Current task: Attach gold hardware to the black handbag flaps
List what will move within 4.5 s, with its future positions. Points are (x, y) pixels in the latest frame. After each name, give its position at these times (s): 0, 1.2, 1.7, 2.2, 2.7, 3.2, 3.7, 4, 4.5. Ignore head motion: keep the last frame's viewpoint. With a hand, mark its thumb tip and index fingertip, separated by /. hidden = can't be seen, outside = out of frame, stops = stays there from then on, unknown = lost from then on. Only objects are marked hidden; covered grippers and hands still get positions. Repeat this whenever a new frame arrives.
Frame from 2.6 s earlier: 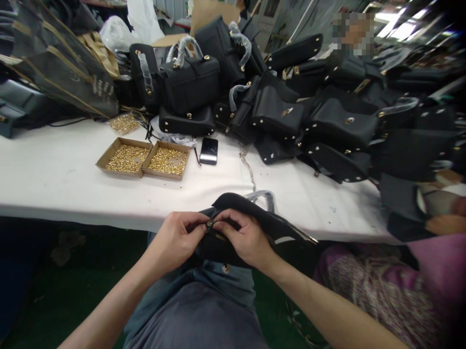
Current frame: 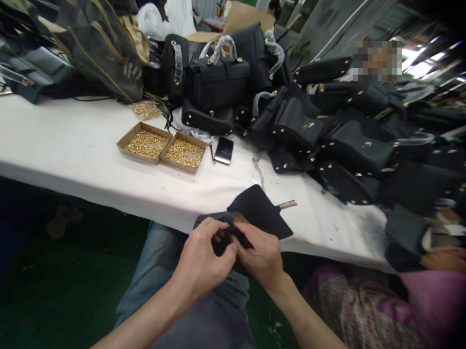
black flap handbag with gold clasp: (242, 227) (237, 224) (240, 229) (241, 235) (245, 244) (253, 251) (261, 253) (260, 259) (253, 277)
left hand: (231, 242)/(232, 233) (216, 238)/(220, 226) (218, 235)/(224, 221) (214, 232)/(218, 224) (224, 257)/(231, 247) (233, 264)/(238, 254) (229, 261)/(245, 249) (231, 255)/(244, 245) (227, 248)/(232, 257)
right hand: (234, 234)/(231, 226) (231, 235)/(227, 227) (230, 233)/(226, 225) (228, 231)/(224, 224) (245, 254)/(240, 245) (252, 263)/(249, 254) (256, 261)/(250, 252) (248, 262)/(248, 253) (241, 250)/(238, 244)

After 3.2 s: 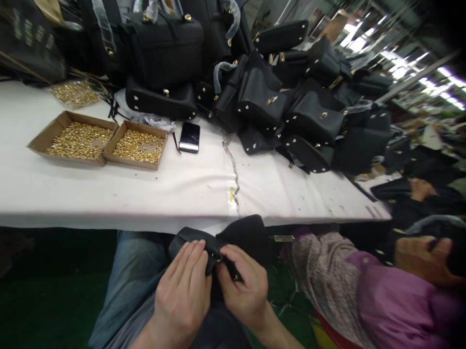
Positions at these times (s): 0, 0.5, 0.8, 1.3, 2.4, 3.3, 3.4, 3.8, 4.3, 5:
black flap handbag with gold clasp: (224, 248) (231, 250) (230, 256) (227, 276) (250, 194) (238, 203) (238, 201) (237, 202) (238, 202) (243, 201)
left hand: (203, 268)/(209, 255) (198, 268)/(213, 251) (199, 260)/(212, 246) (198, 250)/(205, 258) (215, 175)/(221, 178) (203, 186)/(208, 194) (203, 187)/(208, 195) (202, 188)/(204, 195) stops
right hand: (224, 261)/(219, 253) (227, 260)/(219, 253) (220, 262)/(218, 254) (212, 248)/(209, 243) (226, 178)/(217, 174) (212, 184)/(207, 186) (211, 184)/(206, 186) (211, 186)/(205, 188) (212, 186)/(205, 189) (215, 190)/(210, 186)

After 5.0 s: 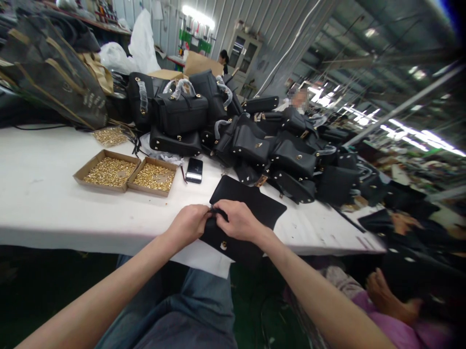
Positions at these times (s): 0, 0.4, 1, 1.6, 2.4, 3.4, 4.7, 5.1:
black flap handbag with gold clasp: (240, 225) (244, 222) (252, 208) (256, 219) stops
left hand: (210, 214)/(209, 221) (213, 209)/(213, 216) (223, 208)/(227, 209) (227, 212)/(229, 217) (225, 214)/(228, 219) (226, 214)/(230, 221) (224, 215)/(225, 221) (223, 214)/(223, 220)
right hand: (218, 215)/(213, 212) (222, 211)/(217, 208) (232, 207)/(226, 205) (235, 209)/(231, 212) (229, 210)/(227, 211) (232, 212)/(226, 210) (231, 216)/(227, 213) (231, 216)/(227, 213)

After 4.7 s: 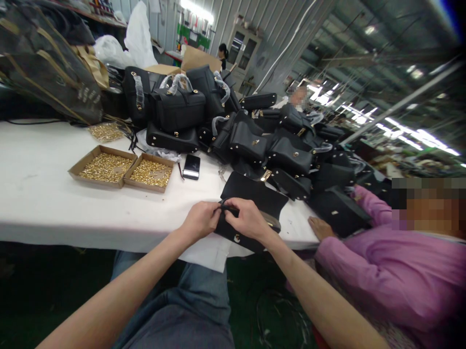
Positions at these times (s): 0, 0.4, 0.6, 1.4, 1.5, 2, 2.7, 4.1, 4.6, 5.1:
black flap handbag with gold clasp: (250, 214) (250, 215) (250, 214) (249, 215) (249, 215) (248, 213) (249, 215) (250, 217) (243, 210) (236, 203)

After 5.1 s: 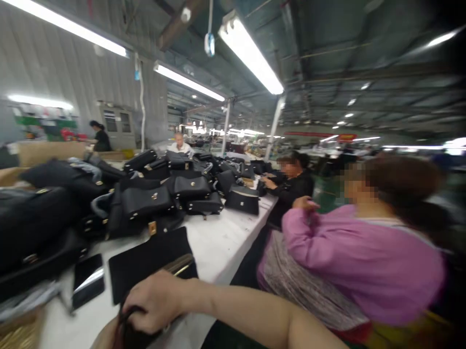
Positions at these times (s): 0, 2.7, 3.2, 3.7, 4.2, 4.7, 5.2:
black flap handbag with gold clasp: (153, 286) (149, 278) (147, 291) (154, 284) (150, 288) (145, 289) (144, 290)
left hand: (146, 302)/(149, 283) (114, 321)/(114, 321) (115, 313)/(125, 300) (113, 316)/(125, 306) (112, 317)/(121, 320) stops
right hand: (132, 319)/(129, 316) outside (126, 288)/(125, 291) (127, 307)/(121, 313) (125, 309)/(119, 316) (119, 314)/(116, 319) (118, 315)/(115, 320)

